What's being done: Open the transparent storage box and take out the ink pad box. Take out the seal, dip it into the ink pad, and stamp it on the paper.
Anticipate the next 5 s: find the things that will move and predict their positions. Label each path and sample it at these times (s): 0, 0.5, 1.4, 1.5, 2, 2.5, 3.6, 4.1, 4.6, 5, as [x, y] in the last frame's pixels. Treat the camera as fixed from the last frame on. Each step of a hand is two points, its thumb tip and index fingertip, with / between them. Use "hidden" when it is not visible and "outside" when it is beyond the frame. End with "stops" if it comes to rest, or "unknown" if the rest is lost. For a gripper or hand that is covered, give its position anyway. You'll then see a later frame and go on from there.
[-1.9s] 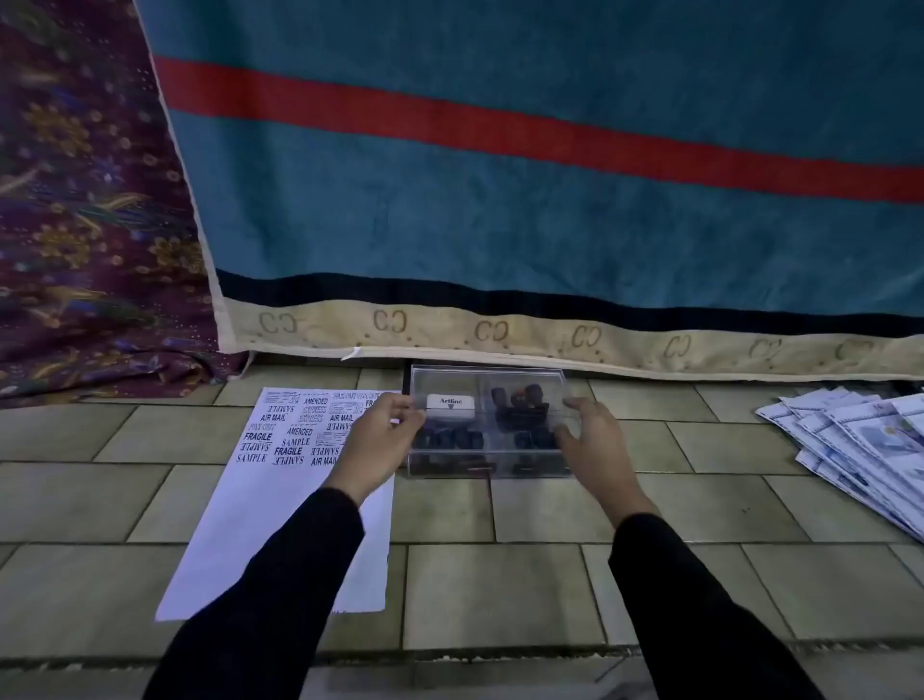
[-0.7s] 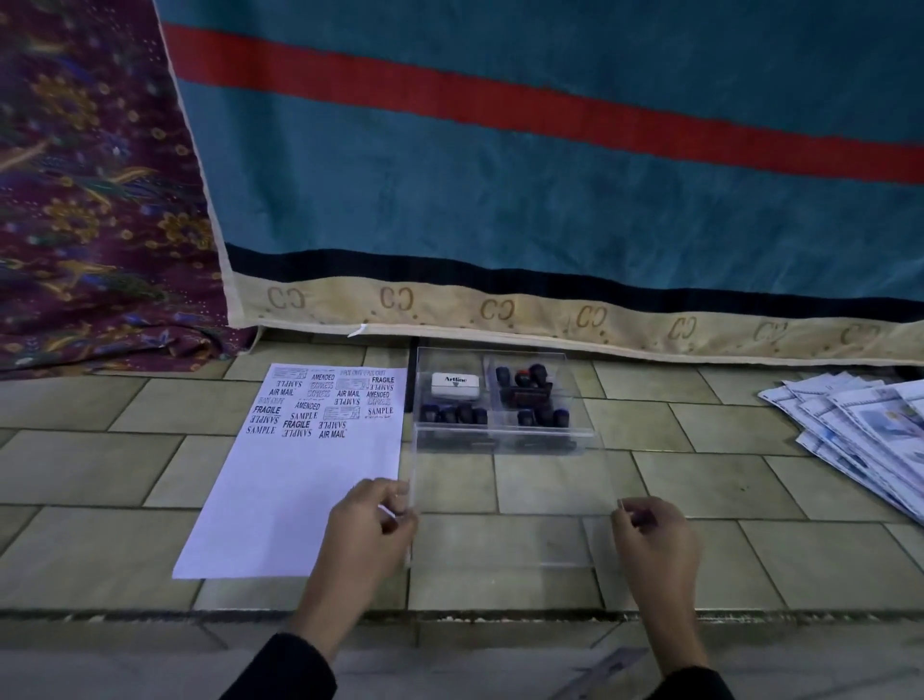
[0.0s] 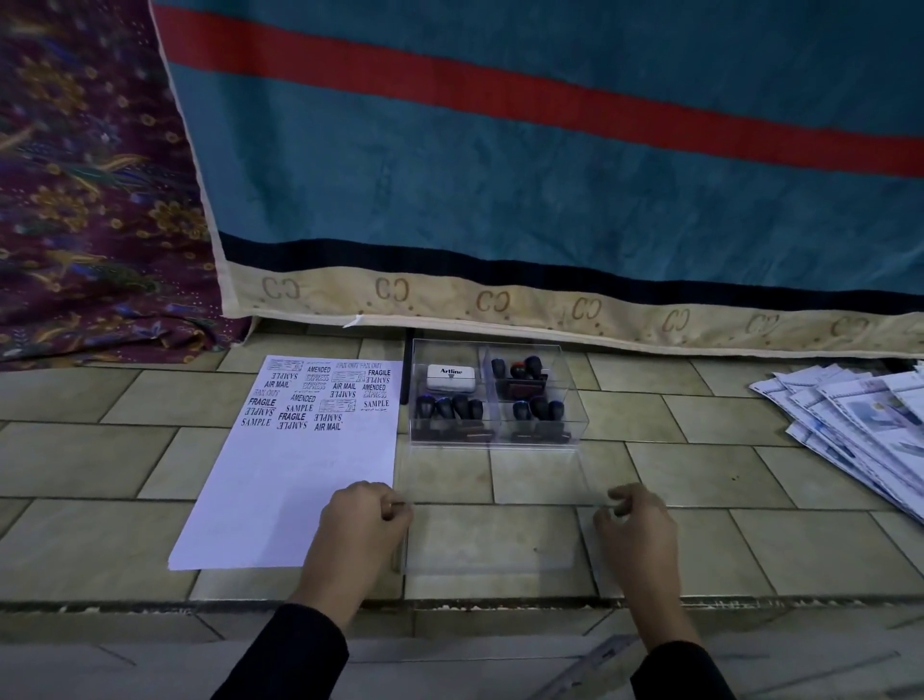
Artline ink pad box: [450, 377] [443, 374] [439, 355] [442, 348] [434, 487] [440, 494] [439, 482] [433, 485] [428, 477] [410, 480]
left hand: [402, 508]/[406, 521] [364, 467]/[387, 453] [365, 457]/[390, 448] [367, 456]/[389, 443] [440, 524]/[431, 452] [441, 525]/[432, 472] [442, 525]/[413, 427] [442, 529]/[408, 424] [441, 525]/[409, 424] [405, 452]/[405, 433]
right hand: [607, 515]/[608, 501] [467, 355]/[456, 351] [456, 350]/[451, 344] [457, 343]/[453, 336] [447, 468]/[434, 457] [443, 513]/[435, 467] [459, 441]/[451, 444] [474, 447]/[466, 447] [465, 385]/[468, 383] [457, 397]/[462, 384]

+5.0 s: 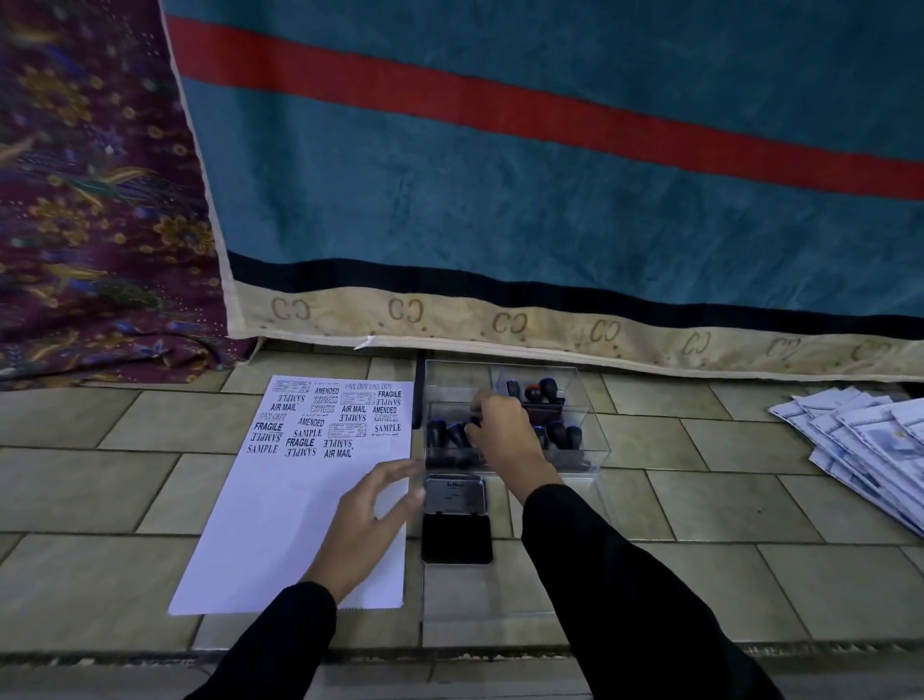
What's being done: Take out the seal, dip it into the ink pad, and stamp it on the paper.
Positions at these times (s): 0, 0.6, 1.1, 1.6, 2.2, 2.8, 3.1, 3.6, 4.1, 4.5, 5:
stamp with violet-blue cap: [476, 426] [464, 481] [463, 522] [462, 520] [403, 434] [383, 426] [382, 426] [382, 430] [457, 366] [445, 390] [440, 400]
left hand: [424, 488]/[422, 465] [450, 567]/[433, 479] [450, 567]/[435, 500] [448, 558]/[434, 485] [345, 466]/[325, 436] [349, 473]/[327, 438] stops
right hand: [472, 423]/[477, 409] [470, 483]/[460, 457] [449, 526]/[450, 501] [453, 520]/[450, 499] [404, 443]/[403, 420] [385, 420]/[382, 414] [389, 417]/[386, 420] [390, 421]/[385, 423] [460, 363]/[459, 356] [451, 382]/[450, 377] [464, 385]/[457, 389]

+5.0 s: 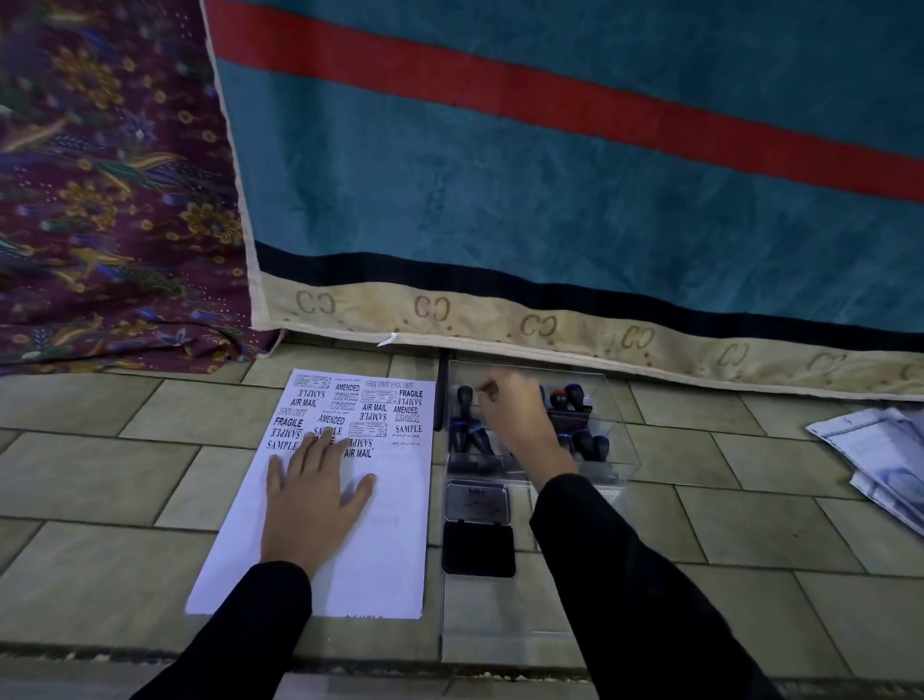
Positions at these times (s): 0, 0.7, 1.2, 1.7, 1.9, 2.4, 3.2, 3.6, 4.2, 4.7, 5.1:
stamp with light blue cap: [479, 439] [481, 420] [494, 464] [490, 525] [485, 530] [477, 525] [479, 527] [432, 450] [400, 437] stops
left hand: [369, 475]/[348, 440] [332, 437]/[333, 421] [471, 548]/[452, 474] [476, 584]/[455, 490] [478, 583]/[455, 489] [476, 578]/[451, 483] [462, 544]/[449, 480] [355, 475]/[341, 442] stops
right hand: [490, 389]/[482, 392] [485, 419]/[480, 391] [498, 471]/[487, 444] [484, 533]/[477, 504] [475, 535]/[472, 507] [471, 527]/[469, 507] [473, 528]/[469, 506] [429, 448]/[428, 427] [405, 432]/[400, 423] [414, 432]/[405, 438] [408, 426]/[405, 433]

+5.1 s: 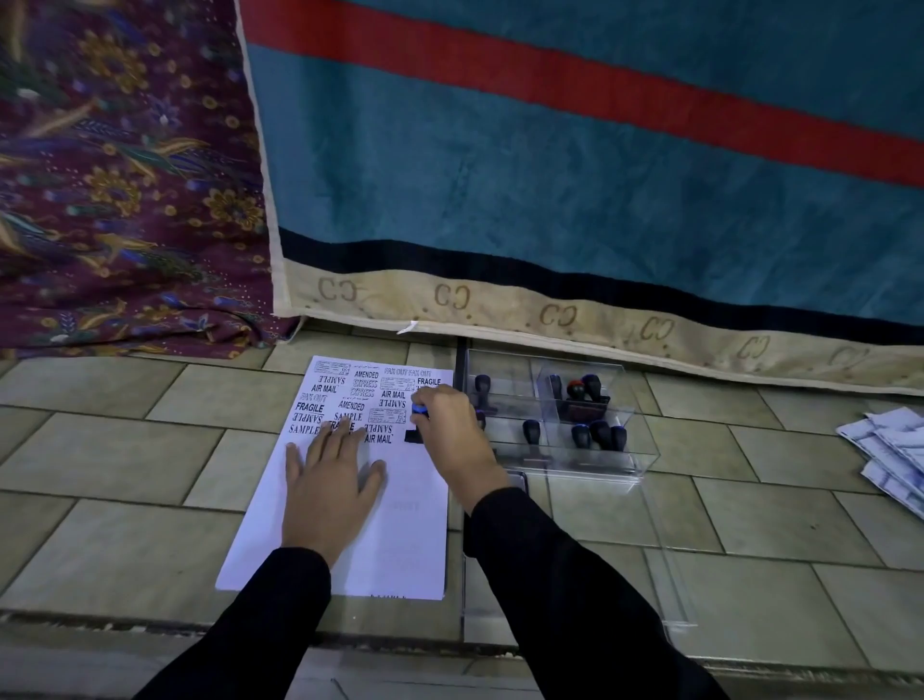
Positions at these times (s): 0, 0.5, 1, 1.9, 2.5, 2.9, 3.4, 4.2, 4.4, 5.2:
stamp with light blue cap: [419, 421] [501, 341] [517, 376] [509, 390] stops
stamp with purple cap: [479, 424] [479, 424] [479, 424] [480, 417] [507, 470] [507, 511] [502, 512] [508, 499] [471, 453] [421, 434]
right hand: [428, 413]/[426, 420] [502, 340]/[511, 327] [518, 370]/[521, 363] [473, 413]/[483, 415] [500, 474]/[500, 444] [496, 512]/[498, 485] [492, 514]/[495, 496] [495, 499]/[504, 480] [464, 451]/[475, 424] [419, 429]/[420, 414]

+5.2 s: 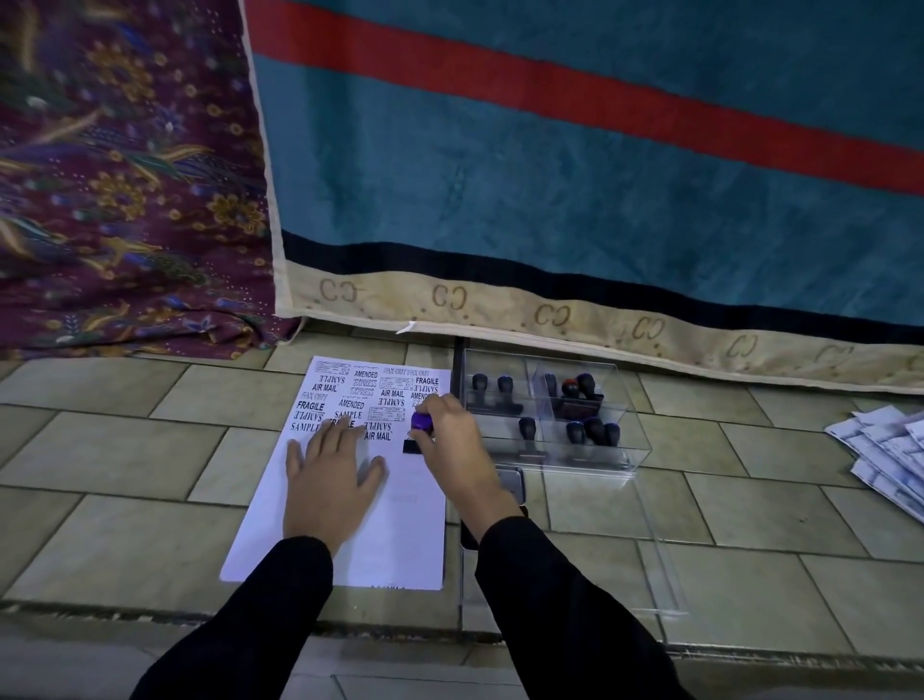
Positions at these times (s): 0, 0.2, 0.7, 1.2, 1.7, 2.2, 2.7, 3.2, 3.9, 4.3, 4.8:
stamp with purple cap: [420, 430] [419, 439] [420, 430] [524, 340] [497, 371] [489, 380] stops
stamp with labelled dark blue cap: [527, 432] [527, 432] [527, 432] [527, 432] [527, 432] [527, 432] [526, 423] [524, 414] [508, 488] [504, 505] [506, 509]
right hand: [418, 425]/[419, 411] [421, 437]/[421, 426] [419, 427]/[420, 413] [519, 336]/[526, 324] [497, 365]/[501, 360] [510, 366]/[509, 359] [541, 410]/[530, 408] [527, 406]/[520, 407] [493, 492]/[497, 472] [490, 506]/[495, 490] [493, 508]/[500, 500]

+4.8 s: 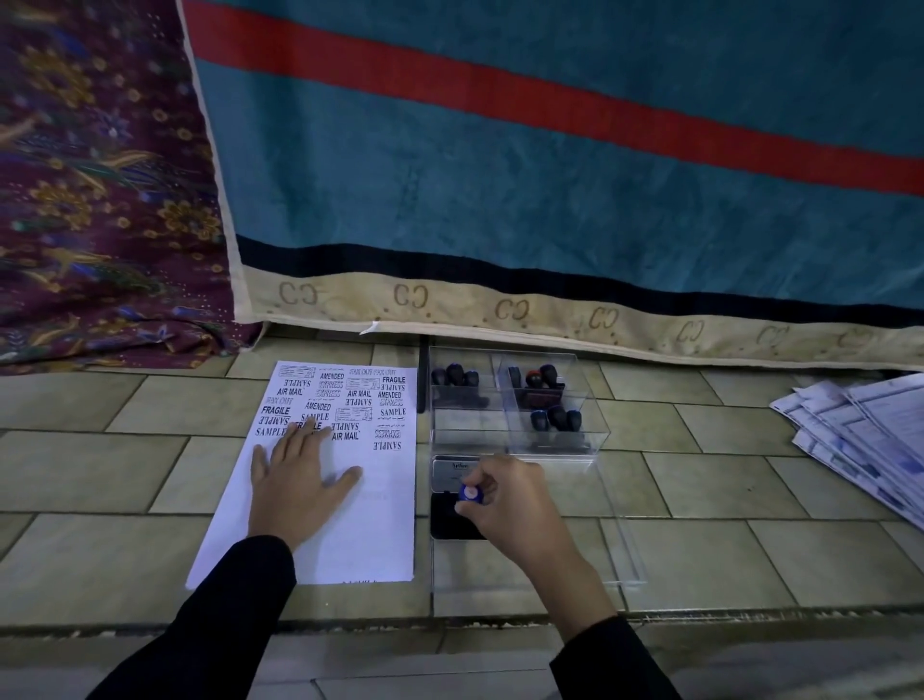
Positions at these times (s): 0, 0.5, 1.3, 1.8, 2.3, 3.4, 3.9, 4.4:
stamp with labelled dark blue cap: [471, 497] [469, 487] [389, 436] [387, 438] [387, 444] [485, 368] [483, 376] [483, 376]
left hand: [355, 466]/[328, 425] [345, 456]/[326, 426] stops
right hand: [459, 497]/[466, 488] [456, 486]/[461, 475] [386, 429]/[388, 420] [391, 431]/[391, 429] [397, 439]/[396, 442] [487, 371]/[488, 369] [529, 351]/[513, 350] [537, 409]/[535, 404]

